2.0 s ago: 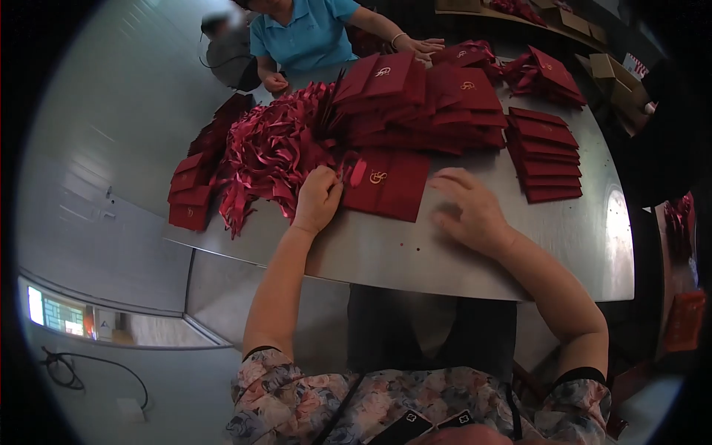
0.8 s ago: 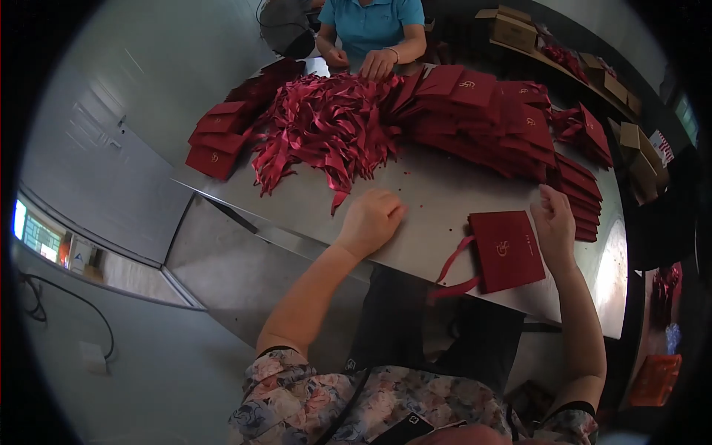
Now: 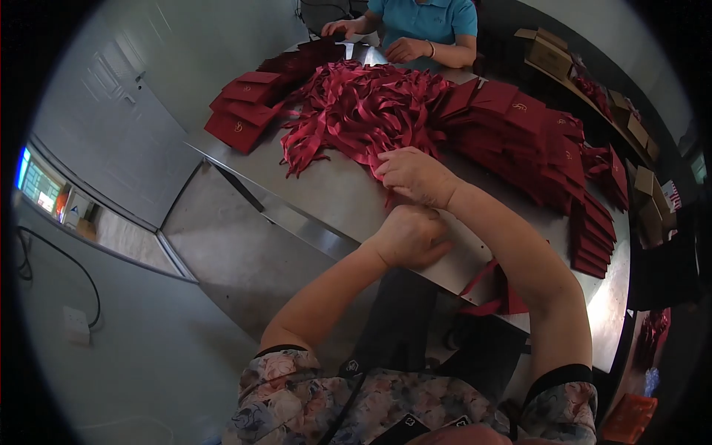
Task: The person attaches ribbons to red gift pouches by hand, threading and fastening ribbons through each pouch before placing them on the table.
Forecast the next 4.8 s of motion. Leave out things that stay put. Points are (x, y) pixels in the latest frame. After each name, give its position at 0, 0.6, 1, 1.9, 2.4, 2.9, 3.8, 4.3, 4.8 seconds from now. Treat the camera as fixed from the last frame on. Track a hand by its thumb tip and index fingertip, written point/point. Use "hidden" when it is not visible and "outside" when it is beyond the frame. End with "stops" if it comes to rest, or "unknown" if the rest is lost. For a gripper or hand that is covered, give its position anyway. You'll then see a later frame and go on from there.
red gift pouch with gold logo: (512, 291) (512, 291) (512, 291) (534, 278) (531, 265) (534, 262) (546, 257) (550, 258) (550, 265)
red satin ribbon: (384, 178) (553, 179) (588, 233) (566, 287) (589, 299) (588, 305) (596, 302) (599, 299) (596, 305)
red satin ribbon: hidden (529, 211) (553, 229) (555, 215) stops
left hand: (446, 246)/(432, 237) (412, 183)/(411, 181) (431, 173)/(433, 170) (510, 244)/(506, 249) (524, 228)/(521, 225) (537, 230)/(536, 233) (542, 222)/(542, 221) (544, 225)/(544, 225) (545, 241)/(545, 235)
right hand: (397, 190)/(389, 186) (564, 164)/(563, 157) (600, 199)/(600, 194) (569, 263)/(566, 253) (545, 244)/(542, 237) (549, 241)/(546, 236) (553, 241)/(555, 237) (556, 243)/(558, 238) (552, 252)/(555, 249)

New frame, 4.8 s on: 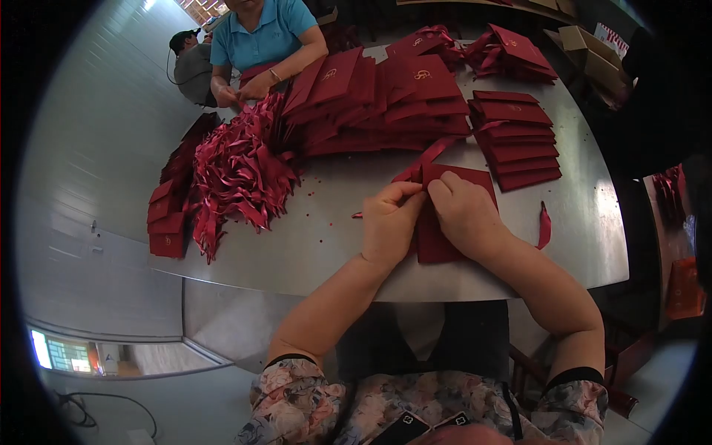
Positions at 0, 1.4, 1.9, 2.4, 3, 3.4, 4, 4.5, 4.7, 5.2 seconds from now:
red gift pouch with gold logo: (454, 214) (456, 235) (425, 212) (433, 207) (421, 191) (421, 192) (433, 189) stops
red satin ribbon: (543, 230) (541, 222) (485, 194) (421, 181) (414, 182) (415, 183) (430, 170) stops
left hand: (424, 194)/(424, 187) (403, 208)/(401, 204) (373, 183)/(371, 188) (384, 180)/(386, 188) (359, 171)/(363, 174) (373, 192)/(371, 198) (399, 196)/(395, 183) (415, 196)/(411, 168) (408, 195)/(407, 177) (408, 194)/(408, 182)
right hand: (440, 201)/(440, 196) (436, 212)/(431, 192) (545, 209)/(540, 200) (438, 207)/(433, 196) (432, 216)/(426, 210) (436, 215)/(432, 201) (442, 206)/(438, 197) (442, 206)/(440, 197) (443, 204)/(440, 193) (439, 210)/(434, 203)

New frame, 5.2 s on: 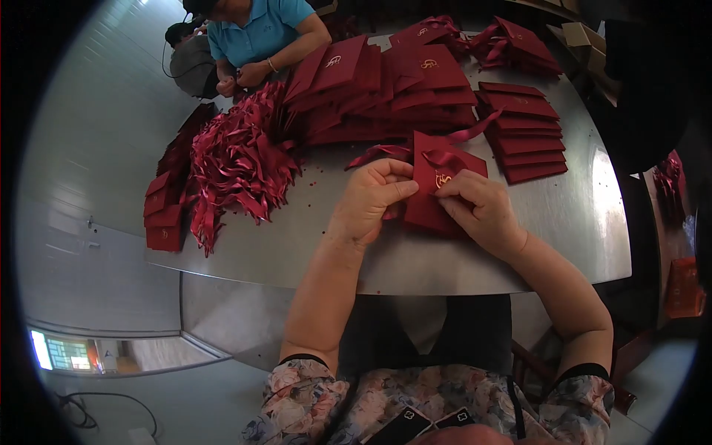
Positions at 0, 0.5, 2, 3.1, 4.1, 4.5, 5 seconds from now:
red gift pouch with gold logo: (444, 184) (449, 184) (474, 183) (471, 187) (456, 185) stops
red satin ribbon: (442, 159) (449, 159) (467, 168) (461, 180) (465, 173) stops
left hand: (416, 184)/(416, 172) (419, 183)/(424, 164) (431, 204)/(445, 181) (427, 204)/(430, 198) (394, 183)/(389, 181) (385, 174)/(383, 172) (399, 173)/(396, 171)
right hand: (448, 201)/(443, 194) (449, 204)/(444, 196) (449, 204)/(450, 196) (484, 174)/(496, 175) (487, 153)/(483, 145) (483, 154)/(478, 151) (482, 154)/(473, 153)

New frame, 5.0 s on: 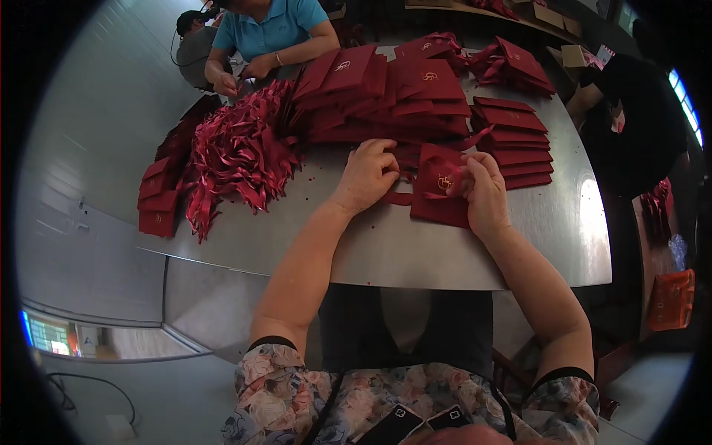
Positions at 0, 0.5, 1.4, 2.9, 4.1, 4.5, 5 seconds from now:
red gift pouch with gold logo: (443, 186) (442, 185) (442, 186) (439, 195) (538, 15) (513, 48) (519, 53)
red satin ribbon: (454, 178) (454, 180) (455, 180) (418, 192) (520, 15) (487, 50) hidden
red gift pouch with gold logo: (508, 113) (508, 113) (508, 113) (508, 113) (508, 113) (508, 113) (515, 129)
left hand: (394, 174)/(392, 171) (394, 173)/(392, 171) (405, 176)/(403, 174) (336, 180)/(340, 178) (327, 162)/(324, 167) stops
right hand: (472, 161)/(464, 159) (473, 161)/(465, 160) (479, 158)/(466, 156) (431, 206)/(436, 189) (560, 40)/(557, 29) (523, 70)/(525, 62) (527, 125)/(530, 119)

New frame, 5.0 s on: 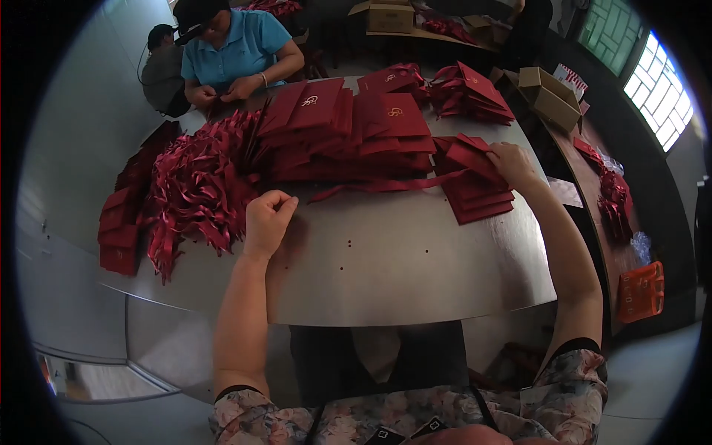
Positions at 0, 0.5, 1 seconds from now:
red gift pouch with gold logo: (476, 160) (414, 226) (389, 267)
left hand: (294, 200)/(290, 208) (298, 204)/(293, 208) (358, 239)/(335, 246)
right hand: (488, 156)/(492, 149) (445, 222)/(445, 219) (377, 235)/(384, 229)

